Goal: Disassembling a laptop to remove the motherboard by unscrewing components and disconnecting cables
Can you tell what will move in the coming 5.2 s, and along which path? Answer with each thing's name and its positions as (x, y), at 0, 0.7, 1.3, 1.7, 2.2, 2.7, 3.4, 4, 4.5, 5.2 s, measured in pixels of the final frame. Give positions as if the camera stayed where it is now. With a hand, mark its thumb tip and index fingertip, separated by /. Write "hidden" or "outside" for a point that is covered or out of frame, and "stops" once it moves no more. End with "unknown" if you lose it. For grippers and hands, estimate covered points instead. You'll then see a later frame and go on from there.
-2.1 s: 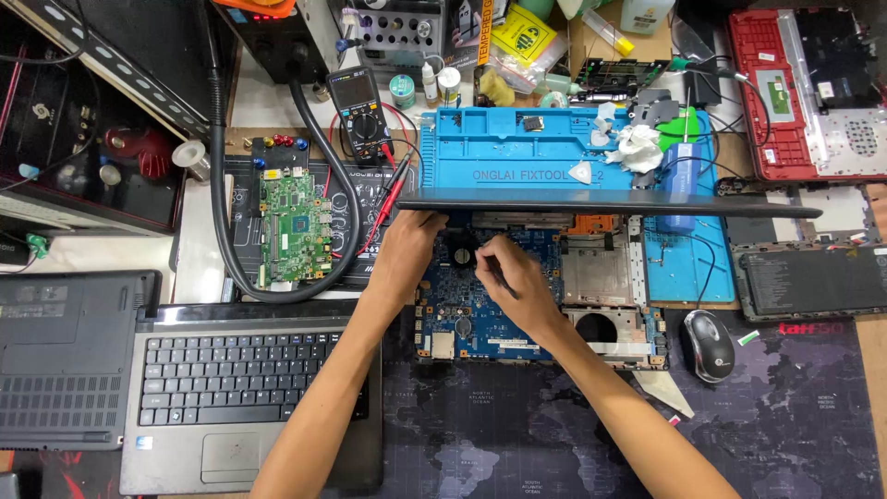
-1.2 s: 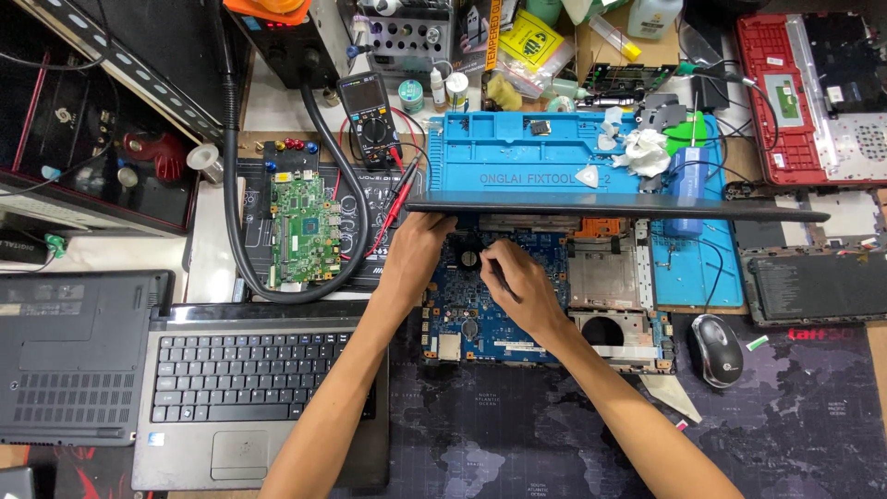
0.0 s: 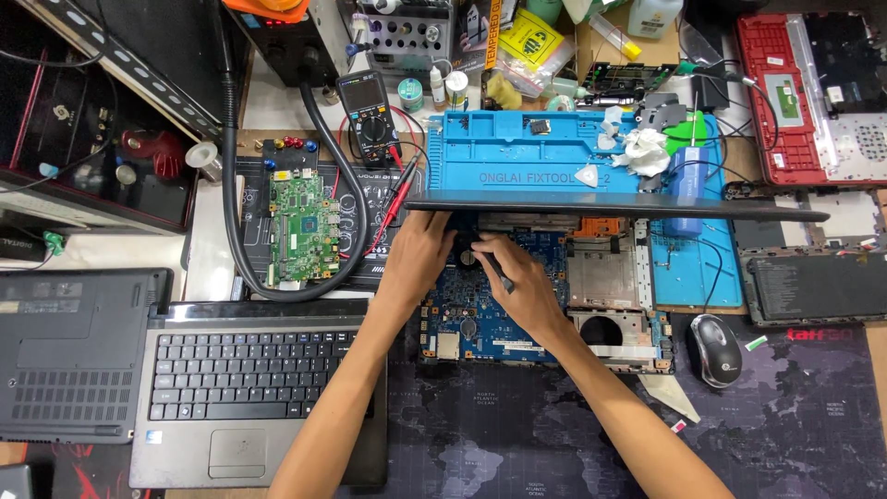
left hand: (450, 231)/(450, 204) (448, 215)/(455, 202) (438, 218)/(443, 209) (432, 218)/(437, 215) (412, 218)/(415, 218) (431, 224)/(432, 216) (428, 217)/(428, 216) (429, 222)/(429, 220) (434, 220)/(427, 225) (430, 220)/(426, 217)

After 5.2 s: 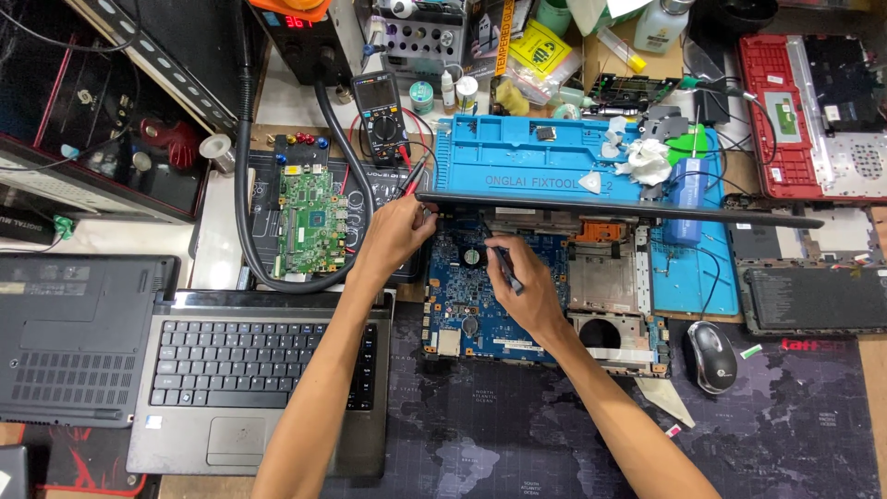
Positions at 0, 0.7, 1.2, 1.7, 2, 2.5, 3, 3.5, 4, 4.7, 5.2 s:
black tweezers: (507, 270) (508, 272) (505, 274) (503, 275) (500, 277) (493, 277) (496, 271) (499, 271) (501, 274) (507, 291) (473, 221)
left hand: (434, 219)/(430, 216) (420, 223)/(437, 216) (423, 219)/(438, 215) (426, 219)/(449, 207) (415, 228)/(438, 205) (443, 221)/(452, 210) (453, 218)/(454, 216) (451, 225)/(454, 218) (412, 230)/(425, 222) (459, 281)/(468, 277) (442, 284)/(447, 270)
right hand: (490, 258)/(487, 245) (491, 256)/(487, 244) (490, 258)/(486, 245) (488, 259)/(484, 246) (482, 263)/(478, 250) (475, 264)/(469, 254) (481, 258)/(476, 246) (483, 257)/(478, 246) (480, 261)/(479, 251) (478, 277)/(468, 270) (498, 309)/(480, 302)

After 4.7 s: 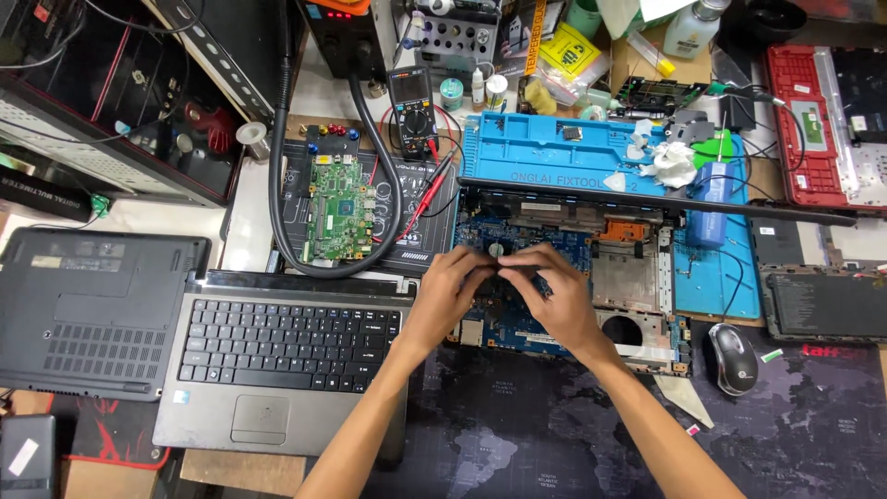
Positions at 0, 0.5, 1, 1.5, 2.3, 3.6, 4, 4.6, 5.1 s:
black tweezers: (538, 281) (513, 208) (472, 84) hidden hidden hidden hidden hidden hidden
blue-handled screwdriver: hidden hidden hidden hidden hidden hidden (583, 18) (663, 207) (650, 114)
black Acer laptop screen lid: (654, 201) (654, 201) (654, 201) (654, 201) (654, 201) (654, 201) (654, 201) (642, 208) (641, 149)
left hand: (488, 271)/(497, 269) (475, 272)/(479, 258) (468, 296)/(471, 265) (469, 296)/(472, 266) (469, 296)/(471, 266) (470, 296)/(473, 267) (487, 304)/(475, 273) (559, 364)/(552, 334) (560, 361)/(553, 335)
right hand: (509, 267)/(499, 260) (537, 292)/(519, 285) (521, 83)/(522, 73) (462, 31)/(469, 35) (438, 24)/(443, 31) unknown

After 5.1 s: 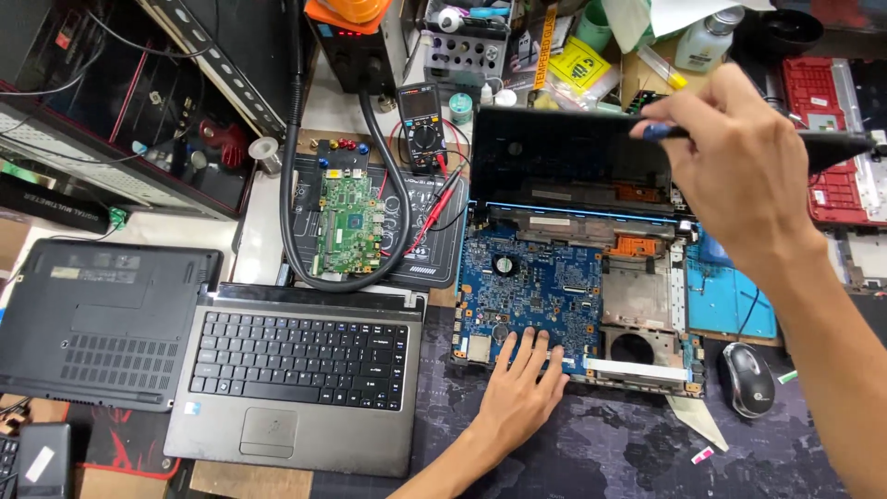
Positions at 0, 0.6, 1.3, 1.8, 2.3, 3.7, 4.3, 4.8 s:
blue-handled screwdriver: (660, 132) (614, 161) (505, 205) (500, 200) (494, 199) (495, 187) (492, 197) (490, 200)
left hand: (568, 377)/(561, 350) (544, 356)/(544, 352) (476, 248)/(478, 231) (478, 247)/(478, 226) (476, 246)/(466, 243) (480, 241)/(483, 228) stops
right hand: (657, 122)/(649, 116) (616, 191)/(594, 137) (504, 201)/(527, 174) (501, 199)/(522, 170) (493, 200)/(514, 173) (494, 183)/(500, 169) (493, 188)/(501, 174) (489, 197)/(498, 178)

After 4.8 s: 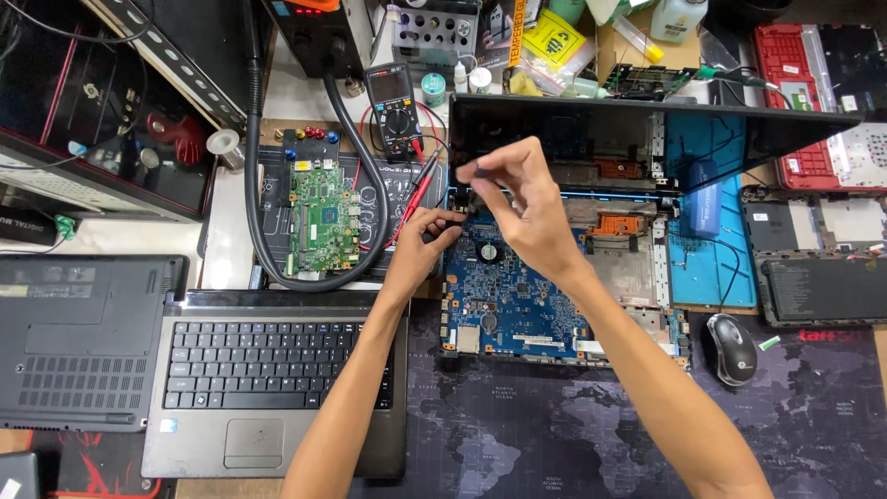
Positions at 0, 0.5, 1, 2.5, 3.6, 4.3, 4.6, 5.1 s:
blue-handled screwdriver: (474, 191) (477, 194) (476, 195) (612, 176) (608, 332) (602, 352) stops
black Acer laptop screen lid: (638, 146) (638, 146) (638, 146) (638, 152) (597, 252) (591, 261) stops
left hand: (459, 232)/(464, 216) (463, 231)/(465, 219) (465, 236)/(464, 217) (461, 230)/(456, 235) (465, 155)/(462, 159) (533, 134)/(531, 137) (544, 121)/(543, 124) (542, 124)/(544, 118)
right hand: (473, 187)/(482, 167) (468, 190)/(486, 169) (465, 195)/(484, 171) (580, 158)/(640, 95) (580, 323)/(599, 305) (569, 339)/(592, 319) stops

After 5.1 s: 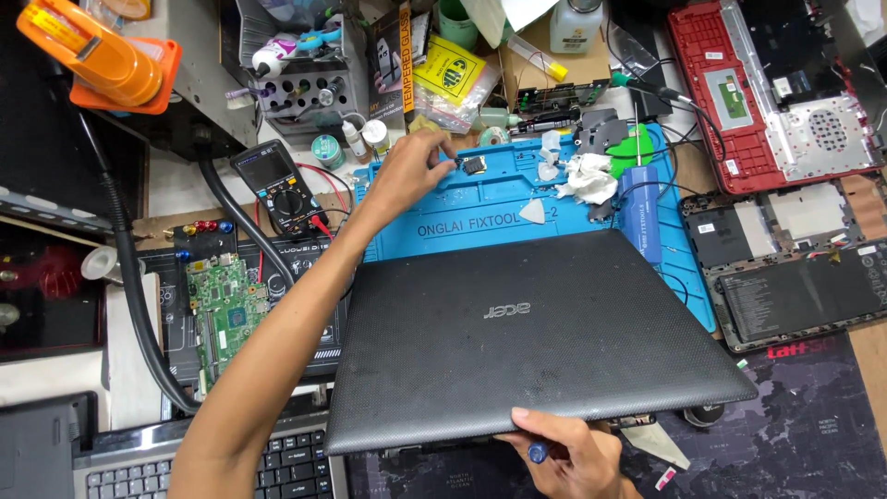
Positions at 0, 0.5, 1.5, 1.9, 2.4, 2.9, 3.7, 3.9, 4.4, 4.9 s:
blue-handled screwdriver: (542, 452) (552, 461) outside outside outside (587, 462) (547, 208) (555, 235) (555, 250) (565, 375)
black Acer laptop screen lid: (524, 335) (521, 337) (515, 399) (515, 399) (515, 399) (513, 396) (498, 268) (504, 277) (505, 277) (526, 361)
left hand: (453, 166)/(453, 161) (391, 233)/(374, 232) outside outside (498, 489)/(495, 464) (490, 418)/(460, 377) (490, 413)/(467, 373) (491, 415)/(466, 373) (427, 374)/(426, 353) (348, 305)/(349, 282)
right hand: (505, 434)/(524, 417) (511, 439)/(528, 414) outside outside (567, 494)/outside (544, 419)/(543, 409) (498, 190)/(509, 186) (506, 207)/(517, 206) (508, 218)/(511, 208) (535, 348)/(532, 336)

